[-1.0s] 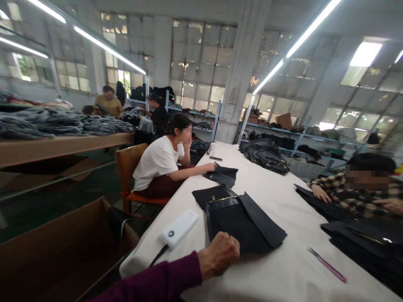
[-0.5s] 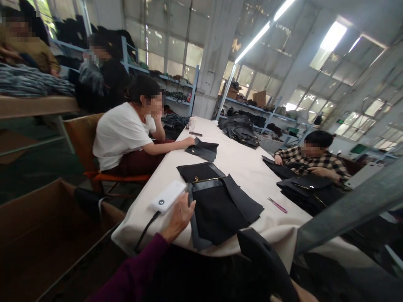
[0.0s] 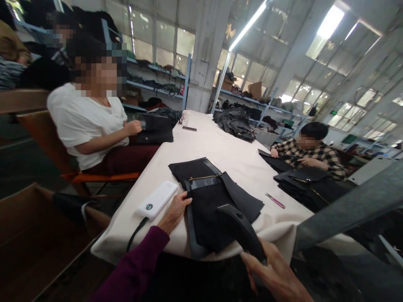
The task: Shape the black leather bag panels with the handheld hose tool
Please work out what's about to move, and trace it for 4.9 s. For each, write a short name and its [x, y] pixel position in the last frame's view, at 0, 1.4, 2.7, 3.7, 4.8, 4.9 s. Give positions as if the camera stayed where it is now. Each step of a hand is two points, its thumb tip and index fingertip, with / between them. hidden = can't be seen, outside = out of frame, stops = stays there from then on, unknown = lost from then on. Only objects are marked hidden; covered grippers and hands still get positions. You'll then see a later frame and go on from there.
black handheld hose tool: [243, 233] [221, 191] [259, 236] outside outside outside
black leather bag panel with zipper: [219, 210] [210, 215] [212, 213] [209, 277] outside outside
left hand: [195, 201]/[198, 193] [196, 204]/[201, 192] [215, 179]/[214, 183] [183, 269]/[176, 265] outside outside
right hand: [243, 250]/[246, 260] [221, 201]/[223, 209] [256, 251]/[257, 258] outside outside outside

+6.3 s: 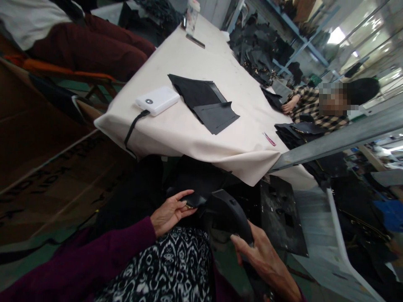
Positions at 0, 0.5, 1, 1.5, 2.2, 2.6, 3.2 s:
black handheld hose tool: [233, 215] [219, 196] [207, 198] [201, 191] [193, 188] [221, 180] [251, 199]
black leather bag panel with zipper: [198, 185] [191, 192] [193, 191] [181, 185] [176, 195] [194, 199] [198, 197]
left hand: [189, 203]/[192, 191] [196, 214]/[201, 209] [172, 196]/[171, 198] [167, 178]/[166, 187] [168, 186]/[165, 195] [178, 217]/[182, 218] [182, 197]/[183, 196]
right hand: [231, 234]/[233, 238] [217, 211]/[221, 217] [207, 209]/[210, 213] [203, 208]/[205, 207] [197, 201]/[200, 201] [218, 191]/[223, 198] [247, 208]/[249, 221]

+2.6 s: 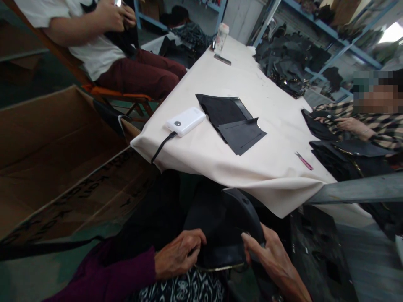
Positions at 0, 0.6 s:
black handheld hose tool: [247, 216] [284, 245]
left hand: [195, 251]/[200, 253] [201, 225]/[201, 222]
right hand: [244, 232]/[249, 241] [280, 259]/[283, 278]

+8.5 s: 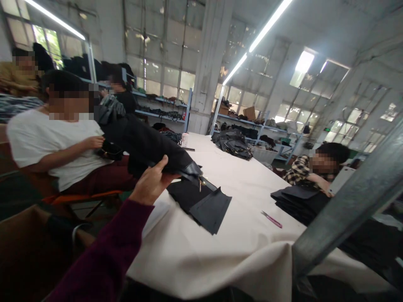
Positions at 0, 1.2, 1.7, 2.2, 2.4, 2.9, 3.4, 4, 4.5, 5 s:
black handheld hose tool: hidden hidden hidden [203, 246] [195, 242] [189, 224] [191, 241] [190, 255] [234, 260] [245, 271]
black leather bag panel with zipper: [154, 151] [175, 161] stops
black leather bag panel with zipper: [200, 202] [208, 203] [222, 229] [223, 231] [221, 230] [221, 226] [220, 229] [214, 236] [210, 249] [211, 253]
left hand: [178, 170]/[170, 159] [185, 191]/[184, 189] [208, 249]/[208, 256] [198, 260]/[206, 278] [198, 262]/[206, 281] [195, 263]/[195, 285] [194, 265]/[204, 284] [192, 271]/[198, 293] [193, 258]/[190, 272] [204, 213]/[205, 216]

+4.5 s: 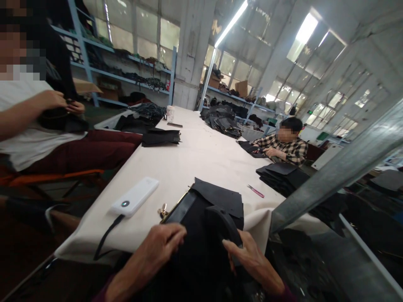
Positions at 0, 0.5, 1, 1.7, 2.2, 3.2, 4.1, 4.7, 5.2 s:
black handheld hose tool: [225, 228] [235, 235] [225, 232] [205, 201] [203, 209] [256, 245] [225, 265] [216, 246] [255, 253]
black leather bag panel with zipper: [201, 220] [202, 222] [194, 219] [203, 230] [212, 227] [211, 197] [213, 195] [213, 194] [216, 196]
left hand: [187, 231]/[184, 242] [195, 189]/[196, 191] [187, 180]/[183, 186] [188, 194]/[181, 199] [187, 197]/[179, 202] [197, 238]/[205, 237] [196, 197]/[192, 205] [196, 193]/[193, 201] [212, 207]/[206, 220]
right hand: [225, 239]/[229, 246] [237, 265]/[238, 252] [223, 249]/[224, 254] [202, 214]/[205, 221] [201, 222]/[204, 228] [255, 264]/[259, 280] [226, 290]/[229, 292] [213, 268]/[216, 269] [255, 279]/[257, 290]

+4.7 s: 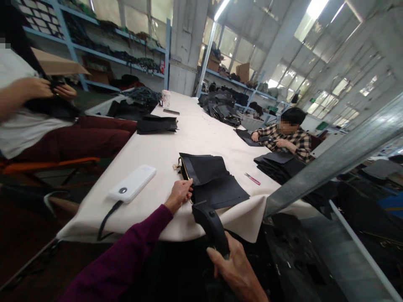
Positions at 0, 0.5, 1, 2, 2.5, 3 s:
black handheld hose tool: [213, 228] [250, 234] [243, 251] [247, 216] [202, 186] [202, 200]
black leather bag panel with zipper: [211, 180] [213, 183] [215, 192] [214, 195] [221, 193] [222, 196]
left hand: [194, 180]/[191, 188] [209, 193]/[203, 205] [213, 210]/[209, 228] [195, 192]/[197, 189] [195, 194]/[198, 190] [195, 196]/[199, 189]
right hand: [210, 247]/[213, 247] [248, 256]/[249, 265] [244, 269]/[245, 273] [242, 237]/[245, 252] [202, 196]/[205, 203] [201, 211]/[205, 218]

